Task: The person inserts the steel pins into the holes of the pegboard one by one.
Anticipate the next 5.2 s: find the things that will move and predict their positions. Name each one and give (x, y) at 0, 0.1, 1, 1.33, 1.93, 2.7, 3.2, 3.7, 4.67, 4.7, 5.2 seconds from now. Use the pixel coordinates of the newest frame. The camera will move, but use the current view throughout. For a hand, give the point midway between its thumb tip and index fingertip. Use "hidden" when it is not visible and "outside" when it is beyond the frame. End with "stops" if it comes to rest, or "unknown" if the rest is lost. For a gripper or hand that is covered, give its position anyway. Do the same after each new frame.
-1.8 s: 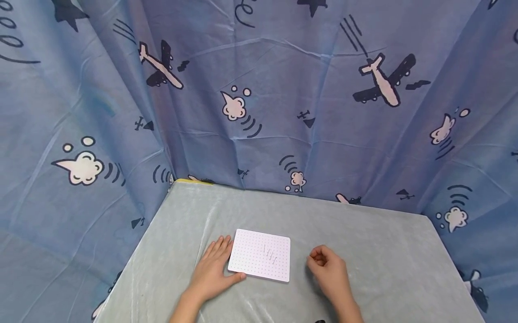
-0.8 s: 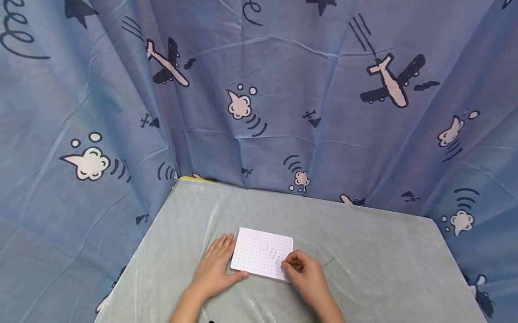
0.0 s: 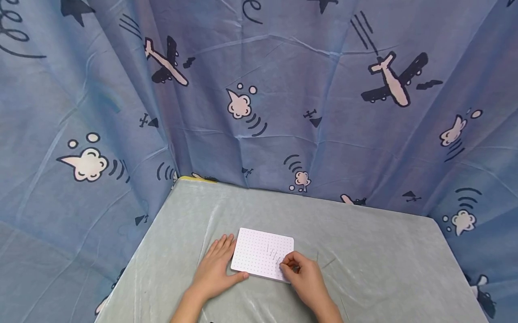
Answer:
steel pin: (329, 262) (329, 262) (329, 262) (329, 262) (329, 262) (327, 263) (329, 263) (329, 267) (333, 264) (333, 264) (312, 264)
right hand: (290, 264) (290, 265) (291, 266) (291, 266) (302, 261) (337, 262) (341, 264) (346, 273) (347, 266) (346, 265) (323, 263)

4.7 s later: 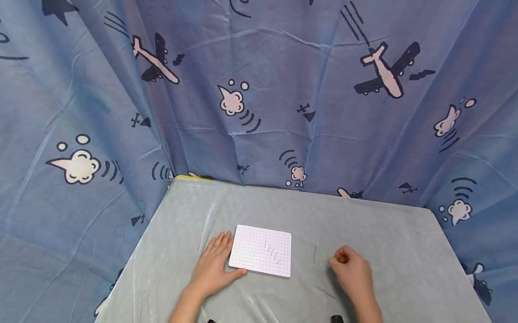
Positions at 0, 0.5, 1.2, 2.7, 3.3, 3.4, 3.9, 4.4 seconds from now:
steel pin: (329, 258) (309, 258) (285, 262) (282, 263) stops
steel pin: (325, 292) (325, 292) (325, 292) (325, 292) (325, 292) (325, 292) (325, 292) (339, 296)
right hand: (342, 259) (320, 258) (296, 263) (294, 267) (323, 268) (327, 270) (345, 288) (351, 296)

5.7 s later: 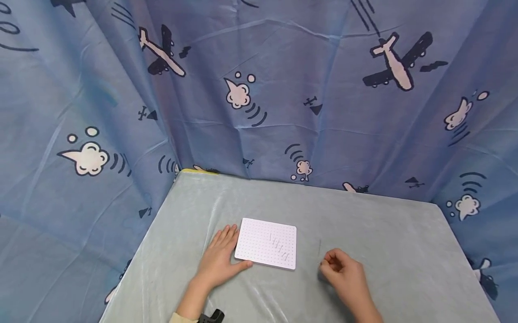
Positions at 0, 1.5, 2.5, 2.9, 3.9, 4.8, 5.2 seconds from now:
steel pin: (320, 261) (289, 260) stops
right hand: (332, 261) (300, 262) (316, 265) (329, 272) (334, 271) stops

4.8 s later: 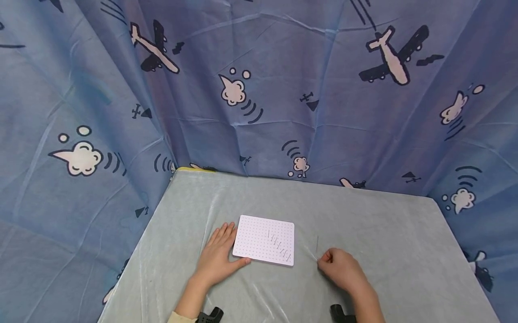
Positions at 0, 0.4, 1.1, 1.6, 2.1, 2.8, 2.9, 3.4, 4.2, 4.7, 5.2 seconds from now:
steel pin: (317, 261) (317, 261) (316, 254) (294, 253) (290, 255) stops
right hand: (331, 264) (331, 266) (330, 258) (306, 254) (302, 257) (301, 257) (301, 258) (307, 256) (333, 274) (334, 278) (333, 280)

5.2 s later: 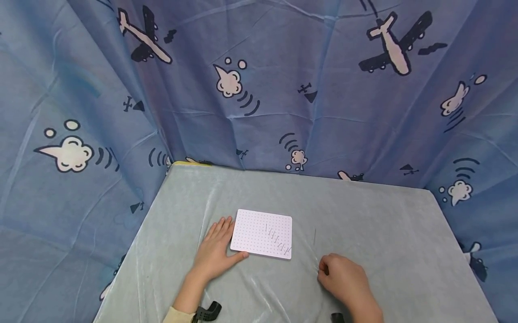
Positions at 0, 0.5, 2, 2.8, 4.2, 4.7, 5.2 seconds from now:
steel pin: (319, 270) (318, 269) (290, 252) stops
right hand: (330, 273) (332, 273) (302, 252) (299, 254) (323, 239) (326, 244) (326, 244)

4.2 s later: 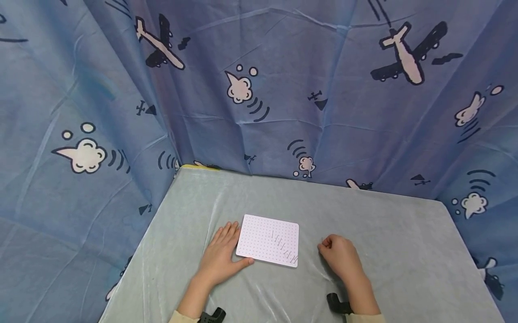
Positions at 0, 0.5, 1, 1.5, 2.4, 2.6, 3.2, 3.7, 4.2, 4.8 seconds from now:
steel pin: (320, 245) (316, 250) (316, 250) (314, 249) (299, 247) (297, 248) (296, 250) stops
right hand: (331, 247) (333, 253) (334, 253) (330, 252) (310, 247) (308, 247) (306, 250) stops

